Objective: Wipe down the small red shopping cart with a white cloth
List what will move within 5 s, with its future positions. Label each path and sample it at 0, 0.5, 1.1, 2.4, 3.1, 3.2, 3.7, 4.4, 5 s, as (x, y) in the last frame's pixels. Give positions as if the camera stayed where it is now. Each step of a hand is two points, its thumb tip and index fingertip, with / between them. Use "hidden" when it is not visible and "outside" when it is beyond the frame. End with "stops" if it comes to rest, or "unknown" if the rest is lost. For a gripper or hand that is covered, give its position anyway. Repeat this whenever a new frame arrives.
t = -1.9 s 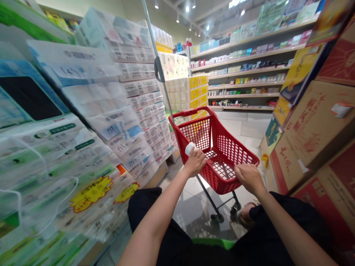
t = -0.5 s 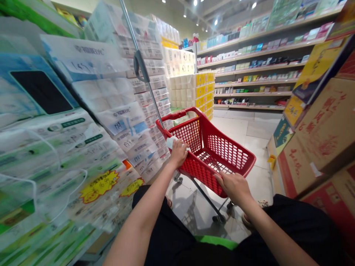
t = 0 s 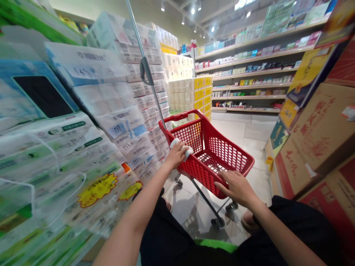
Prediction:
small red shopping cart: (206, 154) (203, 153) (202, 147) (212, 147) (208, 146) (208, 146) (204, 147) (202, 147) (200, 151)
white cloth: (181, 147) (182, 149) (193, 168) (202, 176) (200, 173) (199, 172) (219, 171) (208, 175) (215, 153)
left hand: (185, 155)/(190, 149) (190, 157)/(196, 157) (197, 174)/(204, 169) (207, 175)/(202, 170) (196, 161)/(197, 163) (195, 162)/(196, 163) (200, 168)/(197, 174) (201, 168)/(199, 171) (200, 175)/(201, 169)
right hand: (218, 182)/(220, 177) (226, 182)/(232, 177) (208, 176)/(211, 170) (210, 180)/(210, 166) (199, 176)/(200, 167) (197, 175)/(199, 170) (220, 166)/(218, 166) (206, 176)/(208, 174) (214, 150)/(215, 151)

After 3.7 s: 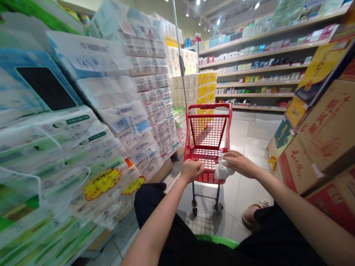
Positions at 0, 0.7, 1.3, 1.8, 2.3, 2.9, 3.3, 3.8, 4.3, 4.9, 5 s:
small red shopping cart: (208, 145) (206, 145) (203, 147) (204, 148) (205, 149) (208, 147) (212, 147) (221, 144) (228, 145) (231, 146) (231, 146)
white cloth: (223, 169) (212, 172) (220, 150) (209, 177) (220, 155) (204, 176) (220, 153) (217, 151) (241, 144) (238, 148) (247, 144)
left hand: (204, 166)/(200, 171) (205, 166)/(203, 168) (204, 172)/(205, 167) (200, 174)/(201, 166) (204, 174)/(205, 171) (195, 163)/(198, 164) (191, 156)/(192, 161) (209, 163)/(202, 160) (212, 166)/(205, 160) stops
right hand: (225, 164)/(223, 164) (210, 174)/(212, 172) (219, 147)/(219, 149) (208, 176)/(211, 177) (219, 152)/(220, 154) (203, 178)/(207, 176) (219, 154)/(220, 153) (218, 149)/(221, 148) (241, 142)/(243, 141) (241, 148)/(240, 144) (249, 144)/(249, 139)

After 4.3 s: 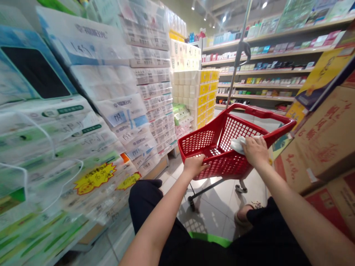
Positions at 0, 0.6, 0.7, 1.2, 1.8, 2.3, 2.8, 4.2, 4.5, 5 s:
white cloth: (240, 145) (237, 149) (247, 145) (209, 160) (227, 144) (218, 154) (214, 154) (208, 129) (209, 149) (212, 153)
left hand: (210, 166)/(203, 159) (210, 167)/(203, 157) (210, 166)/(203, 156) (208, 167)/(203, 150) (201, 158)/(204, 147) (196, 160)/(203, 153) (192, 151)/(190, 143) (218, 150)/(219, 147) (201, 153)/(201, 145) (209, 157)/(202, 152)
right hand: (241, 143)/(242, 142) (240, 150)/(239, 145) (249, 146)/(248, 141) (213, 160)/(212, 155) (249, 139)/(243, 138) (242, 151)/(243, 146) (238, 153)/(239, 150) (216, 127)/(220, 130) (213, 154)/(216, 151) (215, 147)/(216, 147)

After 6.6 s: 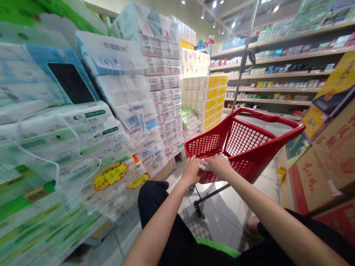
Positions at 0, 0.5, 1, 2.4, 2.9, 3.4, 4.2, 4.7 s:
small red shopping cart: (237, 148) (237, 148) (240, 149) (240, 149) (243, 151) (243, 152) (234, 150) (228, 149)
white cloth: (205, 166) (233, 157) (244, 155) (208, 170) (222, 175) (229, 175) (231, 176) (236, 177)
left hand: (204, 175)/(203, 162) (203, 172)/(199, 166) (204, 171)/(200, 168) (207, 174)/(206, 168) (206, 176)/(207, 161) (217, 173)/(209, 163) (222, 181)/(223, 170) (225, 183)/(221, 166)
right hand: (203, 162)/(206, 163) (230, 160)/(229, 155) (236, 161)/(233, 154) (211, 169)/(211, 168) (223, 181)/(222, 175) (228, 178)/(232, 176) (231, 177)/(235, 176) (233, 179)/(235, 176)

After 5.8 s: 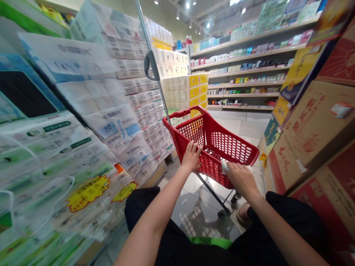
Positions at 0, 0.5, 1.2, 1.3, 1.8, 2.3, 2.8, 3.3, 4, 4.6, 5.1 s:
small red shopping cart: (211, 149) (212, 149) (212, 150) (212, 150) (211, 149) (210, 147) (204, 148) (197, 147) (194, 144) stops
white cloth: (227, 168) (216, 163) (207, 158) (192, 144) (181, 131) (185, 133) (182, 139) (180, 144) (185, 153) (191, 164) (193, 170)
left hand: (200, 164)/(203, 148) (210, 153)/(213, 147) (205, 167)/(210, 162) (192, 152)/(195, 147) (187, 135)/(185, 134) (183, 134)/(183, 128) unknown
right hand: (225, 169)/(226, 167) (221, 161)/(216, 155) (232, 167)/(232, 173) (232, 167)/(232, 173) (230, 165)/(230, 172) (220, 168)/(221, 174) (205, 167)/(205, 170) (213, 169)/(213, 164) (206, 165)/(209, 164) (203, 166)/(206, 165) (202, 165)/(204, 166)

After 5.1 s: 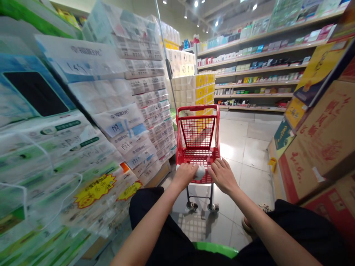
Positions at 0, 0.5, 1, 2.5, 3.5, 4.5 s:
small red shopping cart: (198, 146) (198, 146) (207, 147) (227, 148) (225, 149) (222, 148)
white cloth: (199, 172) (200, 174) (201, 176) (218, 170) (225, 158) (217, 170)
left hand: (196, 175)/(197, 170) (209, 175)/(206, 173) (204, 180)/(202, 171) (199, 160)/(198, 166) (198, 160)/(197, 166) (203, 170)/(204, 171)
right hand: (209, 169)/(211, 169) (207, 174)/(209, 169) (201, 181)/(200, 163) (216, 171)/(219, 162) (219, 162)/(218, 155) (234, 162)/(235, 159)

